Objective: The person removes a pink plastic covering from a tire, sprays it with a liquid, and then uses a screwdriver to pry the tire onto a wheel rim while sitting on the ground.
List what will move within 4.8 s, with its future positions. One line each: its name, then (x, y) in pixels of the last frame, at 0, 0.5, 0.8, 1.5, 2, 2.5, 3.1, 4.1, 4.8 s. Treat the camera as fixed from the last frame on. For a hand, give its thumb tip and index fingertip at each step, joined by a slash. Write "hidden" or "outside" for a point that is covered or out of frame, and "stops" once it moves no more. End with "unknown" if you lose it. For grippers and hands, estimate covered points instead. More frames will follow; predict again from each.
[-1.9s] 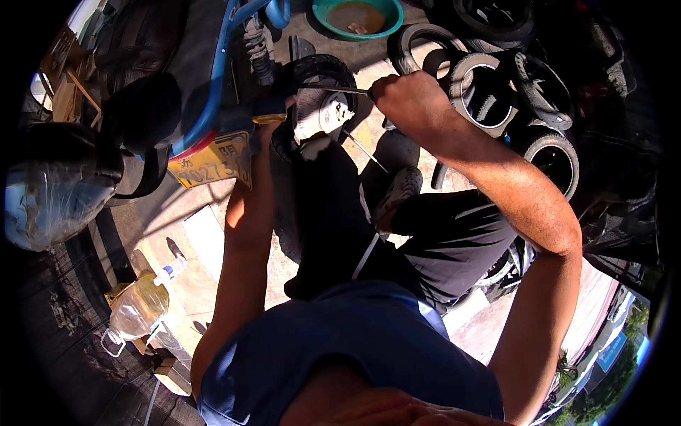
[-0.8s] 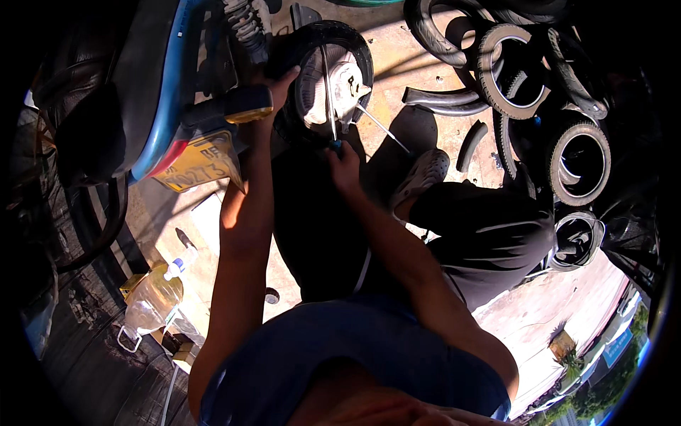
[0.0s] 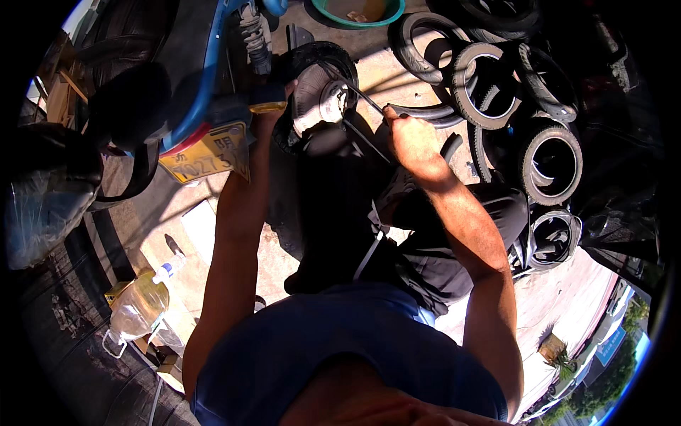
long screwdriver with teal handle: (369, 101) (326, 40) (369, 60) hidden hidden (354, 68) (354, 68) (360, 75) (391, 101)
black scooter tire on silver rim: (317, 94) (313, 91) (314, 85) (305, 84) (305, 79) (303, 80) (311, 72) (319, 87) (325, 97)
left hand: (298, 87)/(276, 78) (299, 86)/(280, 77) (294, 112)/(276, 104) (298, 132)/(279, 116) (301, 142)/(284, 130) (301, 130)/(274, 125) (302, 130)/(280, 124) (295, 122)/(274, 117) (313, 96)/(293, 77)
right hand: (392, 127)/(388, 113) (361, 9)/(356, 8) (403, 71)/(405, 61) (278, 108)/(259, 98) (298, 113)/(282, 104) (268, 119)/(253, 112) (278, 110)/(263, 102) (395, 96)/(386, 79) (438, 133)/(431, 113)

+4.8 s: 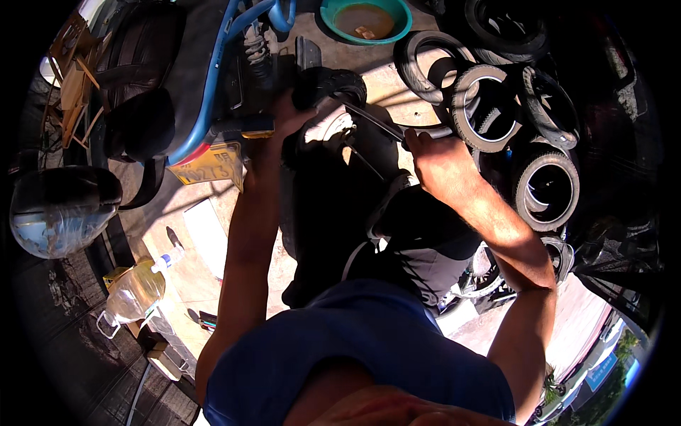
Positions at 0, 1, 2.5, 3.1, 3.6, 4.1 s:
long screwdriver with teal handle: (381, 124) (400, 107) (341, 123) (424, 101) (418, 103) (414, 108)
black scooter tire on silver rim: (325, 112) (331, 114) (335, 106) (341, 108) (330, 109) (329, 110)
left hand: (313, 110)/(296, 91) (326, 106)/(306, 88) (335, 80)/(311, 73) (337, 94)/(315, 80) (311, 126)/(283, 106) (307, 129)/(282, 110)
right hand: (423, 158)/(417, 139) (444, 122)/(428, 100) (324, 147)/(333, 139) (467, 119)/(455, 99) (459, 126)/(456, 114) (463, 149)/(458, 127)

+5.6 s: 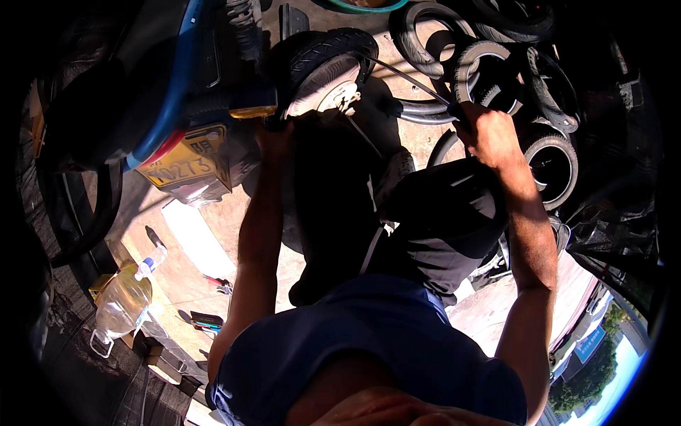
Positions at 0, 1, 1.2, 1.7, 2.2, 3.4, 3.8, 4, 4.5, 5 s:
long screwdriver with teal handle: (420, 85) (421, 97) (423, 96) (392, 146) (342, 129) (350, 118) (330, 123) (332, 122) (348, 105) (412, 100)
black scooter tire on silver rim: (325, 77) (330, 94) (331, 91) (331, 86) (333, 82) (339, 76) (336, 80) (336, 81) (334, 83) (327, 83)
left hand: (295, 123)/(267, 111) (338, 73)/(315, 58) (342, 68)/(316, 56) (340, 56)/(312, 42) (346, 56)/(323, 44) (352, 57)/(327, 44) (352, 57)/(326, 44) (350, 55)/(323, 43) (352, 54)/(328, 40) (338, 57)/(312, 44)
right hand: (462, 128)/(468, 114) (468, 121)/(467, 114) (464, 119)/(464, 116) (400, 187)/(389, 191) (334, 146)/(325, 156) (344, 133)/(333, 145) (322, 137)/(308, 147) (322, 136)/(309, 145) (335, 139)/(339, 134) (446, 129)/(446, 126)

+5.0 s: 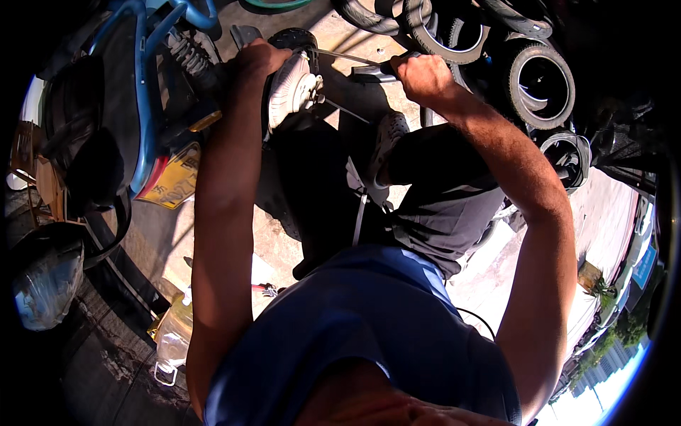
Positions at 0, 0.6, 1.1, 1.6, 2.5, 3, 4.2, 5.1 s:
long screwdriver with teal handle: (367, 62) (337, 24) (330, 35) (308, 20) (405, 73) (376, 92) hidden hidden
black scooter tire on silver rim: (291, 78) (284, 84) (290, 80) (286, 83) (292, 79) (282, 84) (266, 99) (267, 109)
left hand: (289, 52)/(264, 51) (272, 71)/(252, 62) (281, 64)/(261, 56) (280, 63)/(259, 63) (284, 58)/(264, 52) (275, 73)/(249, 54) (315, 106)/(298, 113) (297, 104)/(289, 115)
right hand: (406, 74)/(407, 73) (389, 0)/outside (374, 18)/(376, 16) outside (440, 100)/(444, 89) (344, 117)/(345, 104) (271, 75)/(273, 91) (261, 79)/(268, 85)

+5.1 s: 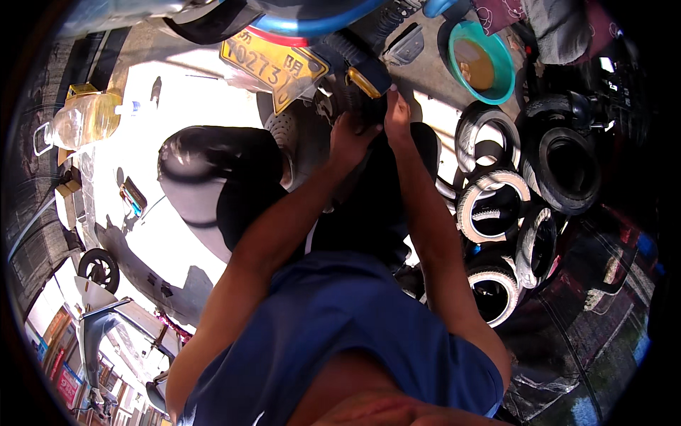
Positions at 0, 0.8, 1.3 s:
left hand: (376, 125)/(361, 121) (377, 112)/(362, 106) (133, 197)/(130, 189)
right hand: (390, 84)/(381, 88) (363, 60)/(366, 58) (377, 86)/(391, 60)

